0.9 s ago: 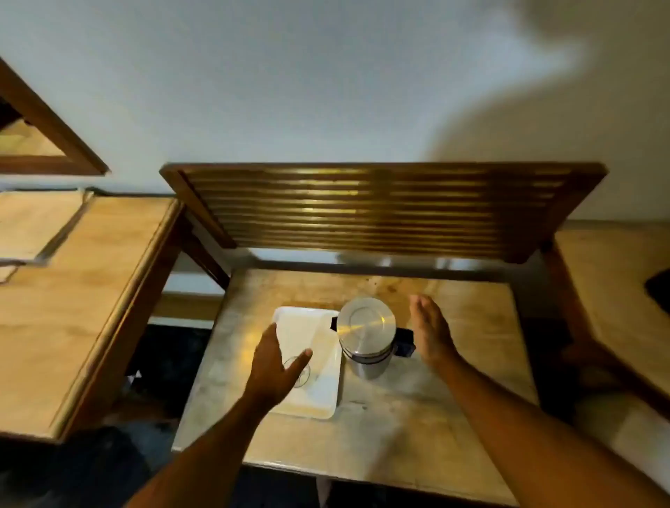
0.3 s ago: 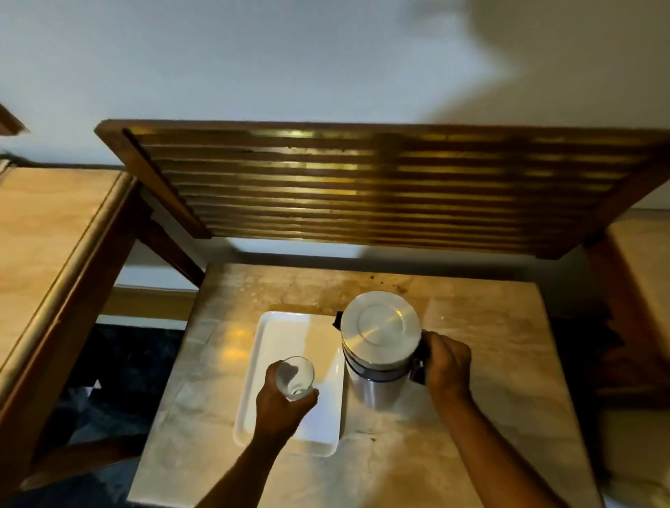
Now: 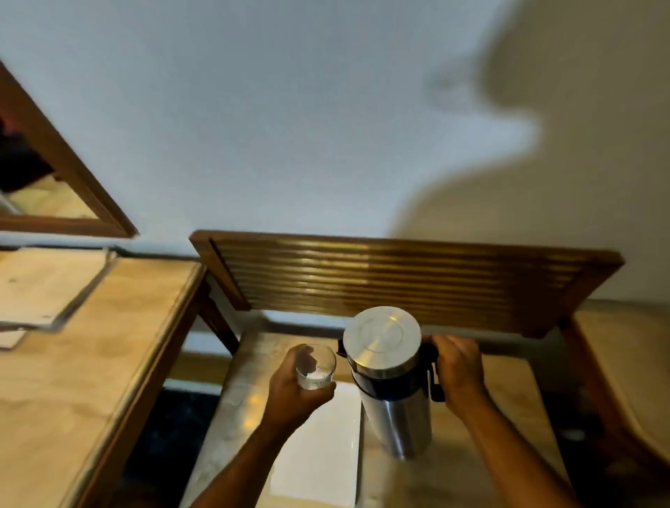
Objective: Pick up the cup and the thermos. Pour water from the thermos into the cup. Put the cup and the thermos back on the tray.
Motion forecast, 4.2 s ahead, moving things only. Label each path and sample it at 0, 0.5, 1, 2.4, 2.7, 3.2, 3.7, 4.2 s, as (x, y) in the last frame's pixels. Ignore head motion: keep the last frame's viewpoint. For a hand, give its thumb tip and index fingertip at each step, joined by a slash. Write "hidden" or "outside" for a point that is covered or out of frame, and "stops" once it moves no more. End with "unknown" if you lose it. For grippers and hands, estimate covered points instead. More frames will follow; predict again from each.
clear drinking glass: (315, 369) (359, 202) (426, 129) (440, 104) (434, 110) (388, 85) (360, 251) (327, 406)
steel thermos with dark blue band: (389, 379) (629, 50) hidden hidden hidden outside (470, 255) (406, 402)
left hand: (333, 391)/(315, 356) (396, 223)/(355, 162) (478, 145)/(425, 64) (484, 119)/(430, 55) (480, 121)/(424, 56) (440, 105)/(388, 46) (386, 279)/(358, 229) (348, 427)/(326, 395)
right hand: (426, 340)/(420, 355) outside unknown

